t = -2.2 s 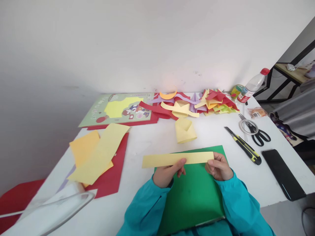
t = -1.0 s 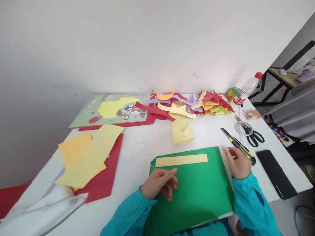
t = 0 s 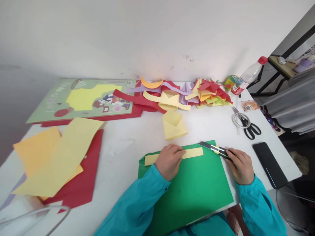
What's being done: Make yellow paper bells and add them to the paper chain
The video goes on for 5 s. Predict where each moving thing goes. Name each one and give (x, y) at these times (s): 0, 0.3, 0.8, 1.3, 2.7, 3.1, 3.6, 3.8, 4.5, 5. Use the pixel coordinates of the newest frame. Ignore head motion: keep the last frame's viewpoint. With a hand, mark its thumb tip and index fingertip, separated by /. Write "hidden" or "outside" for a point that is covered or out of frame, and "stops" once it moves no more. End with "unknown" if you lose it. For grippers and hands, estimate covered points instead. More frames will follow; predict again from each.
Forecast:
black and yellow utility knife: (219, 151) (217, 152) (218, 158) (219, 160) (217, 160) (216, 161) (215, 163) stops
left hand: (181, 156)/(187, 153) (181, 156)/(187, 154) (181, 156)/(188, 152) (183, 155)/(190, 153) (197, 178)/(197, 154) stops
right hand: (228, 158)/(225, 150) (227, 160)/(224, 152) (226, 164)/(223, 158) (228, 166)/(223, 161) (230, 166)/(220, 160) (228, 167)/(218, 161) (227, 168)/(217, 162) (228, 170)/(218, 163) (225, 167)/(215, 161) (226, 169)/(216, 163)

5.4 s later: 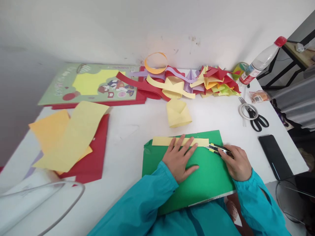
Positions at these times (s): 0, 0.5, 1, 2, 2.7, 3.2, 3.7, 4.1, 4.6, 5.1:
yellow paper strip: (181, 142) (181, 142) (181, 142) (185, 142) (185, 142) (185, 142) (188, 142) (187, 142) (188, 142) (193, 144)

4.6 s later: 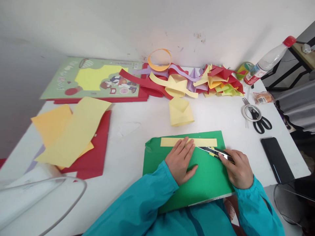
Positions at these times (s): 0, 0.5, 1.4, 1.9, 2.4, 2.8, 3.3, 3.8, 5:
yellow paper strip: (190, 142) (194, 144) (194, 144) (195, 143) (199, 144) stops

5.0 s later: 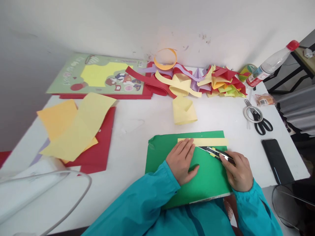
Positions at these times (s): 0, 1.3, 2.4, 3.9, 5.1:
black and yellow utility knife: (217, 153) (214, 149) (214, 149) (211, 150) (208, 152)
left hand: (197, 165)/(197, 146) (195, 162)/(196, 144) (192, 157)/(192, 145) (183, 153)/(192, 141) (181, 156)/(191, 141)
right hand: (228, 163)/(219, 155) (224, 159)/(215, 151) (225, 157)/(216, 150) (223, 158)/(213, 151) (222, 161)/(211, 153)

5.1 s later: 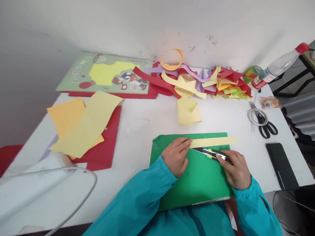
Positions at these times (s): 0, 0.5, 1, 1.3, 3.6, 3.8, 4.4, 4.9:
yellow paper strip: (212, 142) (212, 142) (211, 141) (213, 143) (244, 130) (244, 131) (241, 136) (234, 137)
yellow paper strip: hidden hidden hidden hidden (215, 149) (201, 144) (93, 114) (91, 120)
black and yellow utility knife: (212, 154) (212, 154) (224, 156) (248, 134) (261, 139) stops
left hand: (185, 157)/(195, 142) (184, 158)/(195, 142) (184, 156)/(195, 143) (192, 151)/(195, 147) (194, 154)/(195, 151) (179, 150)/(179, 146) (78, 127)/(68, 121) (153, 139)/(157, 137)
right hand: (225, 163)/(215, 155) (224, 162)/(214, 154) (234, 163)/(228, 154) (248, 139)/(248, 133) (252, 138)/(255, 139) unknown

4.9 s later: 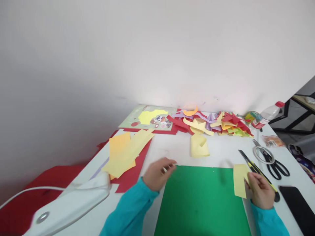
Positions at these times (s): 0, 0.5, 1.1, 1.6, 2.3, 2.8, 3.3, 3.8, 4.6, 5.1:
yellow paper strip: (241, 173) (217, 172) (227, 162) (232, 163) (238, 162) (223, 172) (222, 171) (212, 175) (214, 172) (214, 173)
folded yellow paper bell: (199, 146) (199, 146) (199, 146) (197, 145) (212, 163) (214, 172) (215, 170) stops
left hand: (173, 167)/(175, 166) (218, 166)/(213, 176) (211, 160)/(208, 162) (199, 152)/(198, 153) (206, 166)/(204, 167) (209, 170)/(202, 166) (210, 169)/(207, 167) (210, 170)/(205, 169) stops
right hand: (248, 174)/(250, 174) (225, 186)/(225, 191) (229, 160)/(228, 163) (235, 159)/(234, 161) (240, 158)/(240, 163) (227, 170)/(226, 173) (226, 168)/(226, 172) (214, 174)/(215, 178) (215, 171)/(216, 172) (215, 171)/(217, 171)

